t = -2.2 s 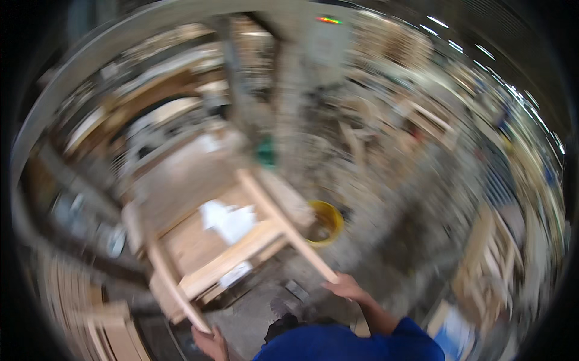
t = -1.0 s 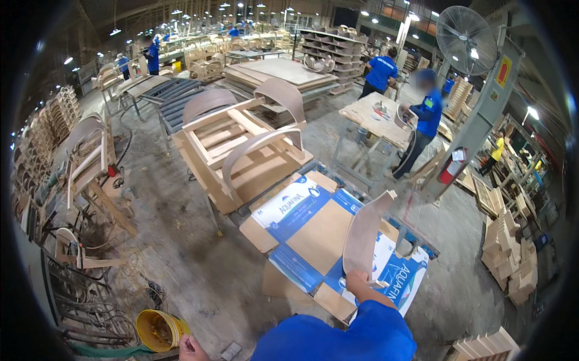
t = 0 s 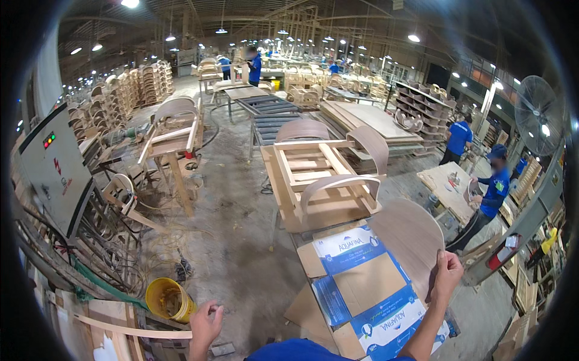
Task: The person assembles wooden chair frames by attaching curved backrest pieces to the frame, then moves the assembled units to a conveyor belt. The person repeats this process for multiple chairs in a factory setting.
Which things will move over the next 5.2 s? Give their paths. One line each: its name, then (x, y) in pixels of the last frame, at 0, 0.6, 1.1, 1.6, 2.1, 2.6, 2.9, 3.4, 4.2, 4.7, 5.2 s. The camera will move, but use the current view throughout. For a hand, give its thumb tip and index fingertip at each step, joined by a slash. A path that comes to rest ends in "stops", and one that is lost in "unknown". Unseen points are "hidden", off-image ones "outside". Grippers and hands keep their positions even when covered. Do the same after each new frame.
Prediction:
curved brown wooden backrest: (412, 239) (208, 259) (102, 332) hidden hidden hidden hidden hidden hidden hidden hidden
left hand: (222, 312)/(214, 304) (165, 308)/(148, 293) unknown
right hand: (441, 253)/(439, 257) (298, 214)/(292, 209) (128, 275)/(119, 266) (60, 307)/(52, 300) (65, 309)/(59, 301) (68, 311)/(63, 302) (68, 311)/(61, 304) (71, 311)/(66, 305) (79, 308)/(76, 303) unknown

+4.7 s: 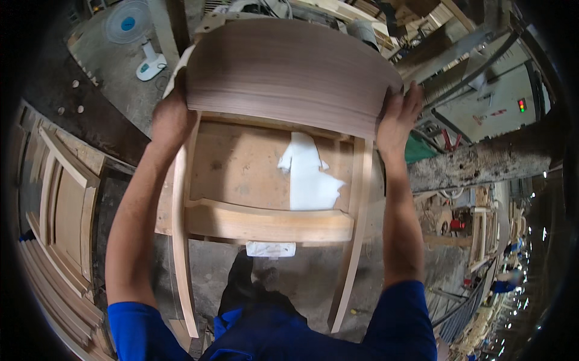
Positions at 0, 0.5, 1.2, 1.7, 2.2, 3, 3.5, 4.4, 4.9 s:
light wooden H-shaped chair frame: (269, 222) (269, 222) (288, 159) (288, 109) (282, 98) stops
curved brown wooden backrest: (289, 74) (291, 77) (317, 25) (312, 2) outside (294, 1) (294, 4) (294, 11) (290, 9)
left hand: (188, 93)/(183, 69) (176, 175)/(161, 155) (188, 264)/(192, 262) (185, 206)/(189, 211) (182, 193)/(188, 198) stops
right hand: (397, 95)/(412, 83) (372, 198)/(384, 180) (360, 253)/(349, 258) (360, 215)/(353, 216) (354, 207)/(350, 207) (356, 208)/(350, 209) (357, 208)/(351, 210) (360, 209)/(355, 210) (355, 207)/(350, 210)

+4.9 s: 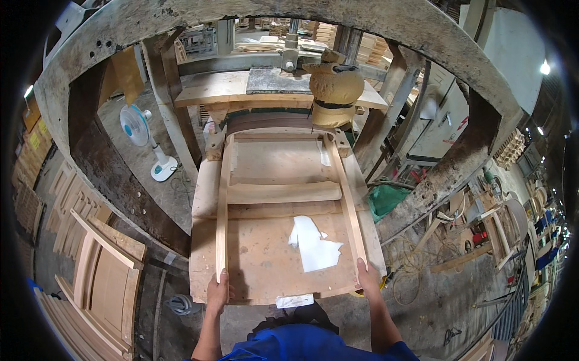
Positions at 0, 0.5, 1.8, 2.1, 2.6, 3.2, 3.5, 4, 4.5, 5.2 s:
light wooden H-shaped chair frame: (284, 192) (287, 191) (290, 191) (289, 190) (290, 190) (288, 191) (287, 191) (288, 188) (289, 195) (286, 241)
curved brown wooden backrest: (274, 122) (282, 123) (297, 125) (296, 127) (297, 124) (296, 124) (296, 124) (286, 119) (286, 117) (283, 152)
left hand: (225, 271)/(226, 275) (224, 268)/(225, 271) (217, 260)/(228, 266) (215, 262)/(226, 274) (215, 263)/(225, 272) (216, 264)/(226, 277) (214, 263)/(226, 276) (195, 277)/(210, 285) (190, 298)/(203, 300) (224, 345)/(227, 347)
right hand: (359, 259)/(358, 263) (358, 259)/(354, 266) (358, 259)/(348, 261) (359, 260)/(350, 264) (361, 258)/(356, 267) (362, 259)/(354, 266) (362, 258)/(352, 264) (384, 262)/(369, 271) (394, 278)/(377, 286) (355, 323)/(353, 323)

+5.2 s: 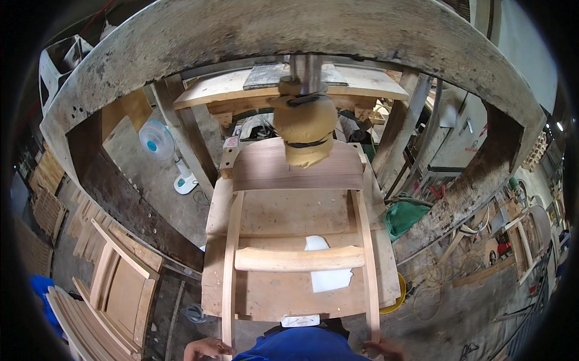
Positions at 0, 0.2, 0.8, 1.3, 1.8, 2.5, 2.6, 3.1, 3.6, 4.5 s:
light wooden H-shaped chair frame: (299, 259) (299, 259) (300, 258) (310, 301) (374, 359) hidden hidden hidden hidden hidden
curved brown wooden backrest: (297, 170) (299, 169) (297, 165) (299, 195) (409, 254) hidden hidden hidden hidden hidden
left hand: (230, 356)/(233, 357) (232, 310)/(226, 313) (260, 248)/(270, 251) (259, 305)/(269, 299) (321, 356)/(336, 353) (490, 349)/(496, 349) (492, 352)/(496, 355) unknown
right hand: (363, 344)/(362, 342) (355, 339)/(359, 333) (355, 313)/(363, 312) (358, 351)/(362, 349) outside unknown

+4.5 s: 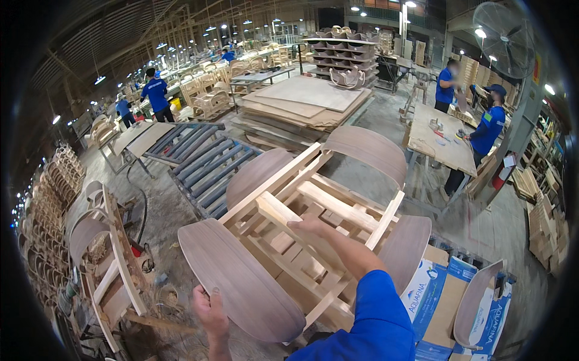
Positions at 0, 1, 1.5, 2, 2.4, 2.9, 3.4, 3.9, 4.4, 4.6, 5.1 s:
curved brown wooden backrest: (240, 282) (257, 279) (259, 280) (259, 280) (262, 274) (263, 284) (263, 284) hidden hidden hidden hidden
left hand: (214, 290)/(211, 285) (242, 285)/(236, 280) (240, 285)/(234, 279) (239, 288)/(234, 280) (256, 323)/(259, 321) outside outside outside outside outside outside
right hand: (287, 225)/(296, 223) (294, 224)/(304, 226) (295, 226)/(306, 227) (297, 226)/(307, 226) (302, 226)/(314, 221) (297, 234)/(296, 239) outside outside unknown

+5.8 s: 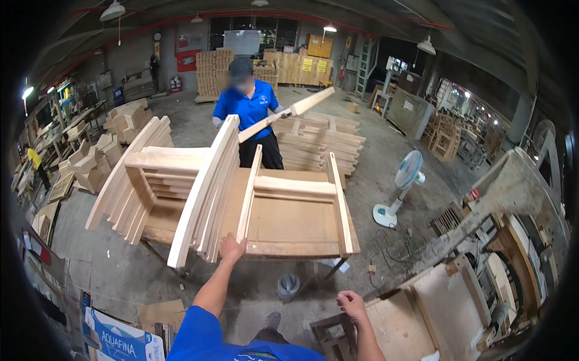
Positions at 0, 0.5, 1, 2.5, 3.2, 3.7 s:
light wooden H-shaped chair frame: (294, 186) (300, 186) (301, 206) outside outside outside
left hand: (245, 240)/(231, 235) (254, 236)/(244, 232) (250, 263)/(239, 261) (256, 351)/(255, 347) (330, 349)/(326, 341) (351, 350)/(350, 343)
right hand: (338, 295)/(337, 295) (350, 249)/(357, 248) (348, 274)/(357, 274) outside outside outside

